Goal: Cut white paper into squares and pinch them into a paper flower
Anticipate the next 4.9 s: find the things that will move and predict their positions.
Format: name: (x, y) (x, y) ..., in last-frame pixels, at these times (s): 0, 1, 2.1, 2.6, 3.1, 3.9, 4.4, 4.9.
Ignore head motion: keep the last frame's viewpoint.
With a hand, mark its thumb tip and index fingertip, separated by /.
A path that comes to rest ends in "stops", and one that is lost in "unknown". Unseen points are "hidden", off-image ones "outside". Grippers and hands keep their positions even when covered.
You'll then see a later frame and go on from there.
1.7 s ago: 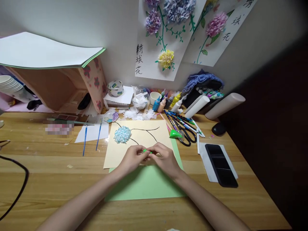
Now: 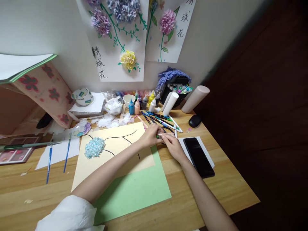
green clay lump: hidden hidden hidden hidden (118, 155) (118, 154) (112, 164) (113, 164)
left hand: (165, 140)/(163, 133) (112, 169)/(120, 170) unknown
right hand: (162, 136)/(158, 134) (120, 168)/(107, 166) (88, 171)/(83, 147) (89, 159)/(91, 134) (116, 162)/(113, 153) (119, 158)/(115, 152) (115, 166)/(109, 160) (120, 174)/(107, 168)

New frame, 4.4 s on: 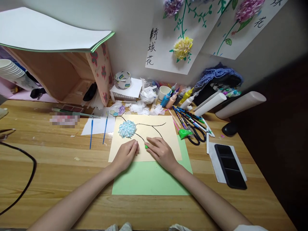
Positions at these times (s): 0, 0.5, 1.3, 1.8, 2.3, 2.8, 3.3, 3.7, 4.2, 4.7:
left hand: (138, 142)/(138, 152) (138, 143)/(138, 153) (146, 157)/(151, 145) (152, 173)/(155, 149) (147, 164)/(148, 148) (143, 158)/(144, 142) (144, 159)/(144, 142) (144, 160)/(145, 143) (146, 161)/(147, 144) (146, 162)/(146, 144)
right hand: (149, 149)/(144, 143) (152, 158)/(142, 150) (155, 155)/(151, 140) (157, 151)/(149, 138) (155, 153)/(146, 144) (152, 159)/(145, 148) (153, 159)/(144, 150) (154, 159)/(146, 147) (154, 157)/(147, 146) (157, 157)/(148, 151)

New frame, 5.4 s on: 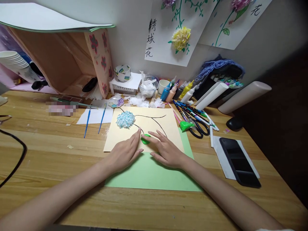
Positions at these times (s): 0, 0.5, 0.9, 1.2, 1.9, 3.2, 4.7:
left hand: (142, 150)/(143, 130) (142, 150)/(144, 133) (143, 151)/(145, 135) (143, 151)/(145, 135) (143, 150)/(145, 133) (143, 153)/(147, 138) (139, 149)/(143, 131)
right hand: (151, 153)/(144, 138) (158, 148)/(148, 143) (159, 146)/(151, 143) (160, 145)/(151, 142) (154, 147)/(147, 138) (160, 151)/(151, 142) (149, 162)/(142, 144)

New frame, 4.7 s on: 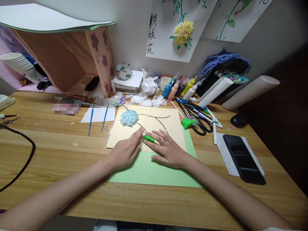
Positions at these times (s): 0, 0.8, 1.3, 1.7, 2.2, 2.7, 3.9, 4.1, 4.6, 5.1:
left hand: (141, 146)/(145, 129) (143, 150)/(150, 138) (143, 152)/(150, 140) (143, 151)/(149, 138) (144, 150)/(149, 135) (142, 146)/(145, 130) (145, 154)/(151, 137) (145, 155)/(153, 137) (159, 145)/(165, 128) (191, 123)/(190, 120)
right hand: (151, 159)/(144, 142) (157, 152)/(149, 146) (160, 146)/(152, 142) (155, 149)/(148, 135) (154, 147)/(148, 132) (151, 155)/(144, 139) (158, 152)/(148, 141) (189, 119)/(183, 117) (195, 120)/(197, 119) (204, 117)/(203, 116)

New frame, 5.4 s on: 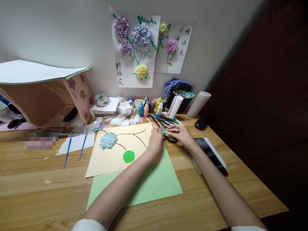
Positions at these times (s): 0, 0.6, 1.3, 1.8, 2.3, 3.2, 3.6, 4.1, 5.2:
small bit of green clay: hidden (173, 127) (173, 125) (175, 122) (132, 155) (127, 157) (127, 157) (127, 157) hidden
small bit of green clay: hidden hidden hidden hidden hidden hidden hidden (199, 117) (124, 155)
left hand: (163, 136)/(163, 131) (163, 136)/(164, 133) (173, 128)/(173, 127) (168, 125)/(171, 125) (120, 146)/(122, 152) (122, 171)/(126, 156) (161, 145)/(159, 135) (171, 134)/(170, 131) (122, 158)/(124, 155)
right hand: (166, 133)/(169, 129) (172, 128)/(175, 125) (174, 126)/(175, 124) (176, 122)/(175, 121) (134, 156)/(132, 155) (150, 145)/(144, 139) (169, 131)/(167, 129) (200, 119)/(195, 121) (130, 156)/(126, 156)

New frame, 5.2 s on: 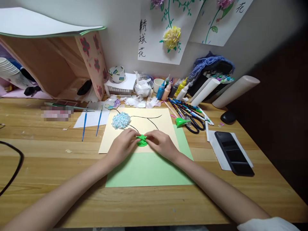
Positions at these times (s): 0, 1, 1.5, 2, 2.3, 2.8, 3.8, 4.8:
left hand: (140, 140)/(142, 137) (137, 148)/(142, 135) (133, 143)/(140, 136) (133, 142)/(140, 136) (133, 143)/(141, 136) (140, 152)/(144, 137) (142, 154)/(147, 139) (144, 168)/(147, 145)
right hand: (147, 140)/(144, 138) (150, 153)/(143, 142) (151, 151)/(141, 140) (150, 153)/(140, 142) (151, 154)/(140, 142) (157, 146)/(148, 136) (159, 153)/(146, 147) (157, 150)/(147, 144)

